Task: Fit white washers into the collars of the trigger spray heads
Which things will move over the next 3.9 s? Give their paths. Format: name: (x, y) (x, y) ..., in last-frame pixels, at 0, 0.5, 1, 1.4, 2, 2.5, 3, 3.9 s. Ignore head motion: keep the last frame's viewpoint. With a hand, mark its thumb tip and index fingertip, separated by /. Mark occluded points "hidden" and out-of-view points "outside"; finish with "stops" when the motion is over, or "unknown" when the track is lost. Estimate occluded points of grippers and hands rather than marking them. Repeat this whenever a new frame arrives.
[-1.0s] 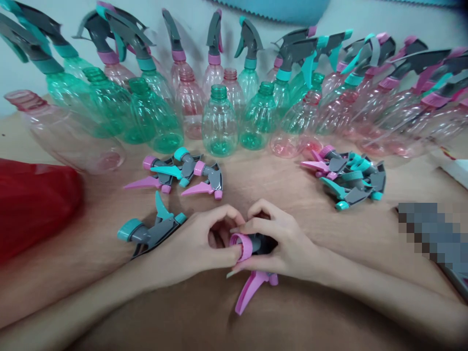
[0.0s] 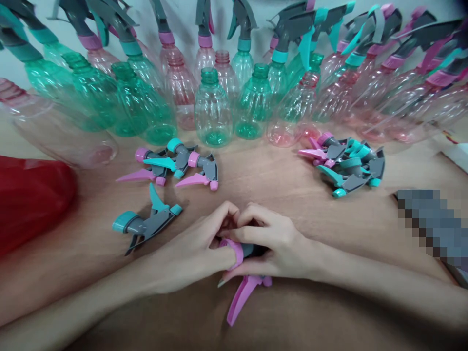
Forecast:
grey spray head with pink trigger and collar: (247, 265) (246, 248) (250, 245) (250, 244) (246, 254) (243, 254) (242, 260) (247, 266)
white ring washer: hidden (241, 229) (241, 231) (239, 231) (240, 237) (237, 236) (237, 244) (240, 249)
left hand: (233, 253)/(237, 238) (227, 237)/(239, 239) (226, 239)/(242, 230) (226, 231)/(237, 223) (227, 242)/(241, 234) (228, 239)/(233, 235) (227, 239)/(239, 243) (225, 245)/(240, 248)
right hand: (227, 289)/(229, 250) (231, 255)/(237, 224) (234, 256)/(234, 225) (232, 255)/(234, 225) (238, 269)/(232, 240) (234, 266)/(229, 240) (236, 277)/(231, 246) (244, 283)/(228, 250)

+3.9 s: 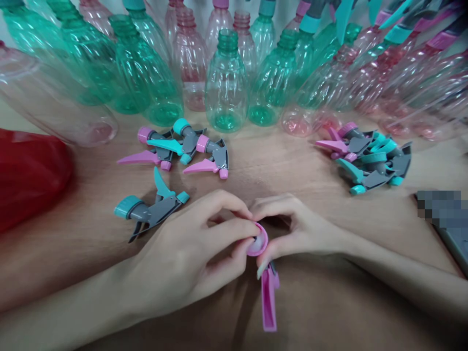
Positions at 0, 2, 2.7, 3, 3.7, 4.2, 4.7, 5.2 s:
grey spray head with pink trigger and collar: (264, 261) (264, 289) (270, 253) (269, 246) (269, 251) (270, 258) (271, 256) (273, 250)
white ring washer: (256, 243) hidden (256, 245) (256, 227) (261, 230) (258, 241) (257, 239) (258, 238)
left hand: (240, 237)/(257, 242) (257, 262)/(256, 284) (222, 241)/(242, 236) (233, 239)/(251, 239) (244, 236)/(260, 243) (246, 234)/(256, 234) (249, 237)/(249, 237) (252, 239)/(242, 250)
right hand: (260, 279)/(241, 242) (261, 310)/(246, 279) (263, 269)/(247, 230) (258, 266)/(252, 219) (260, 272)/(253, 219) (259, 284)/(255, 221) (255, 279)/(260, 221) (250, 278)/(258, 224)

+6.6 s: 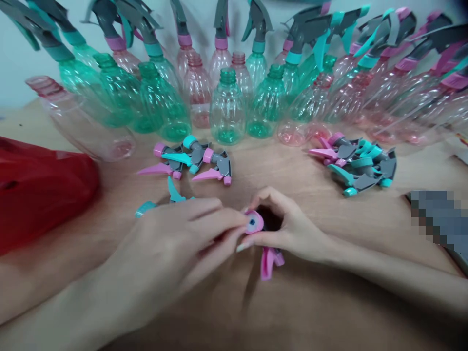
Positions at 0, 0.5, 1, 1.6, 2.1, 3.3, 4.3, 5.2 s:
grey spray head with pink trigger and collar: (265, 236) (209, 200) (210, 194) stops
grey spray head with teal trigger and collar: (361, 181) (361, 181) (361, 181) (356, 190) (264, 208) (253, 254) (255, 251) (274, 239)
left hand: (238, 233)/(244, 240) (174, 210)/(160, 207) (314, 230)/(306, 239) (301, 229)/(301, 241) (254, 255)/(254, 271) (232, 243)/(235, 226) (249, 235)/(247, 220) (250, 262)/(263, 273)
right hand: (241, 252)/(252, 216) (188, 207)/(203, 175) (370, 155)/(380, 159) (355, 176)/(375, 186) (256, 211)/(253, 197) (241, 258)/(245, 242) (245, 246)/(253, 235) (268, 240)/(273, 228)

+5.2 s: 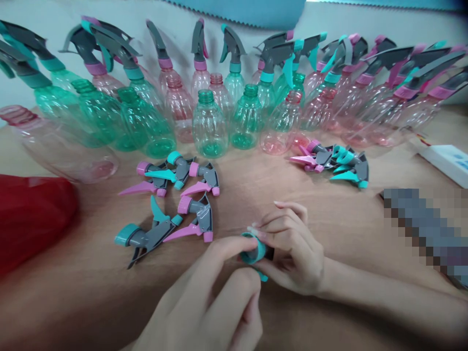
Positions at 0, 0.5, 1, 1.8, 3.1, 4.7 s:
grey spray head with teal trigger and collar: (260, 254) (256, 252) (257, 254) (258, 268) (252, 284) (267, 281)
white ring washer: hidden hidden hidden (250, 248) hidden (251, 258)
left hand: (235, 282)/(248, 292) (223, 266)/(243, 264) (232, 264)/(241, 260) (239, 235)/(246, 234) (225, 276)/(251, 264) (228, 259)/(233, 276)
right hand: (253, 256)/(256, 243) (249, 249)/(252, 239) (246, 253)/(251, 243) (247, 277)/(246, 237) (239, 294)/(227, 260) (260, 302)/(255, 260)

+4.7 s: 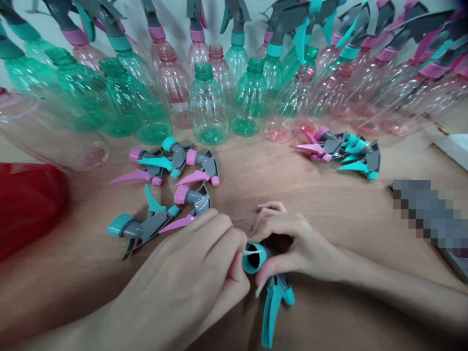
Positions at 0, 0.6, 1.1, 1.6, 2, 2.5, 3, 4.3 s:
grey spray head with teal trigger and collar: (268, 276) (266, 267) (268, 269) (272, 266) (269, 261) (268, 267) (270, 258) (268, 255)
white ring washer: (251, 253) (253, 250) (255, 251) (254, 249) (255, 247) (257, 245) (259, 242) (254, 240)
left hand: (226, 253)/(231, 271) (232, 246)/(225, 261) (239, 250)/(247, 252) (242, 251)/(250, 253) (242, 250)/(247, 250) (241, 250)/(242, 259) (238, 241)/(259, 243) (235, 254)/(246, 258)
right hand: (259, 298)/(254, 254) (256, 288)/(249, 240) (256, 290)/(245, 243) (252, 285)/(245, 242) (253, 280)/(247, 239) (252, 291)/(249, 248) (262, 273)/(252, 229) (257, 269)/(248, 231)

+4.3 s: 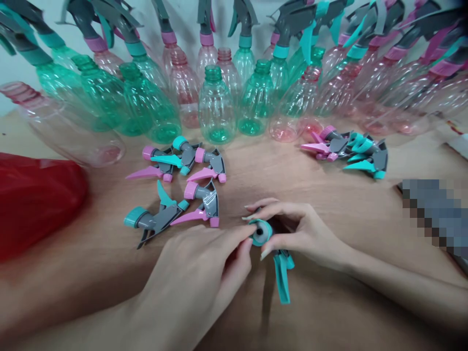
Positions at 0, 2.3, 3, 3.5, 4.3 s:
grey spray head with teal trigger and collar: (272, 248) (209, 171) stops
grey spray head with pink trigger and collar: (331, 145) (326, 144) (306, 155) (310, 152) (315, 214)
right hand: (263, 259)/(253, 223) (323, 131)/(335, 135) (314, 152)/(319, 156) (293, 151)/(312, 163) (293, 213)/(290, 200)

